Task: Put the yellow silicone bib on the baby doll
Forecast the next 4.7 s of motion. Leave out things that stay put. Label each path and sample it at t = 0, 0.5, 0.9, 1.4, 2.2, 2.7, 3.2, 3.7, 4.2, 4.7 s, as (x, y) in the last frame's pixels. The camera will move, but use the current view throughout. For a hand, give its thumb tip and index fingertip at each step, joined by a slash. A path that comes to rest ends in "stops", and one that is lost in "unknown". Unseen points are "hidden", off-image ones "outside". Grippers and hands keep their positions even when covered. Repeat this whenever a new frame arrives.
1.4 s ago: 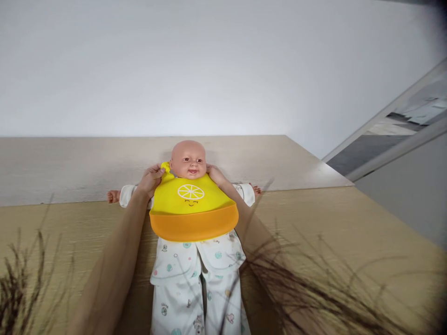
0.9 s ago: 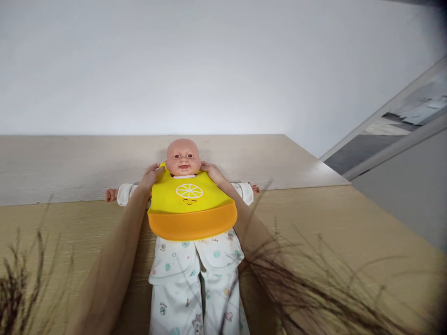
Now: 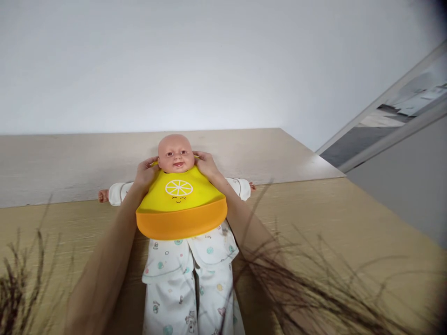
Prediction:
left hand: (166, 165)/(164, 159) (162, 164)/(160, 154) (163, 161)/(163, 156) (163, 160)/(166, 157) (166, 165)/(165, 157) (167, 166)/(169, 160) (163, 162)/(166, 160) (146, 181)/(148, 179) (117, 212)/(106, 214) (117, 203)/(113, 205)
right hand: (193, 161)/(184, 156) (191, 160)/(185, 155) (195, 161)/(187, 155) (195, 160)/(188, 157) (194, 163)/(186, 162) (196, 165)/(187, 165) (196, 163)/(190, 164) (215, 182)/(209, 178) (246, 194)/(246, 198) (245, 194)/(247, 200)

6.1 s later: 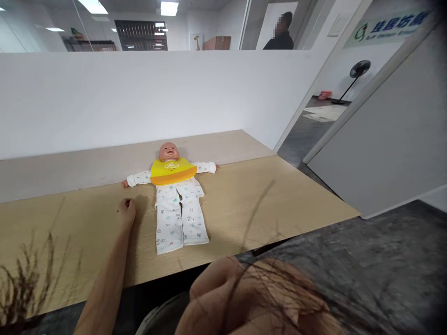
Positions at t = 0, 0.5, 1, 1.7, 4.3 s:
left hand: (132, 202)/(134, 203) (133, 206)/(135, 208) (166, 270)/(170, 260) (178, 257)/(182, 245) (155, 205)/(154, 204)

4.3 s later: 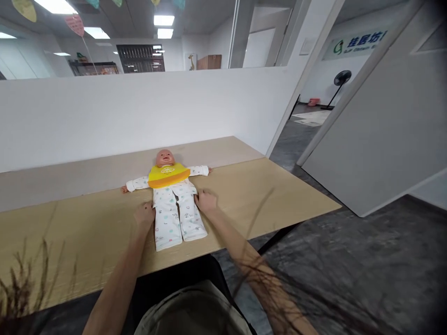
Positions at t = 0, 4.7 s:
left hand: (153, 206)/(152, 206) (155, 212)/(157, 214)

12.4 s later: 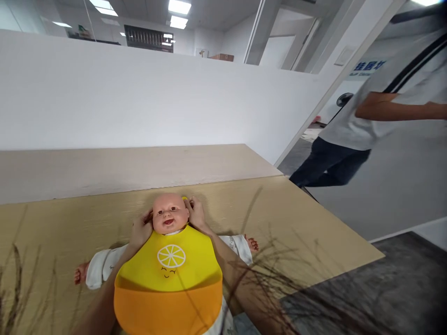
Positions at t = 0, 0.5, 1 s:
left hand: (158, 220)/(161, 213) (154, 221)/(159, 211) (146, 214)/(140, 205)

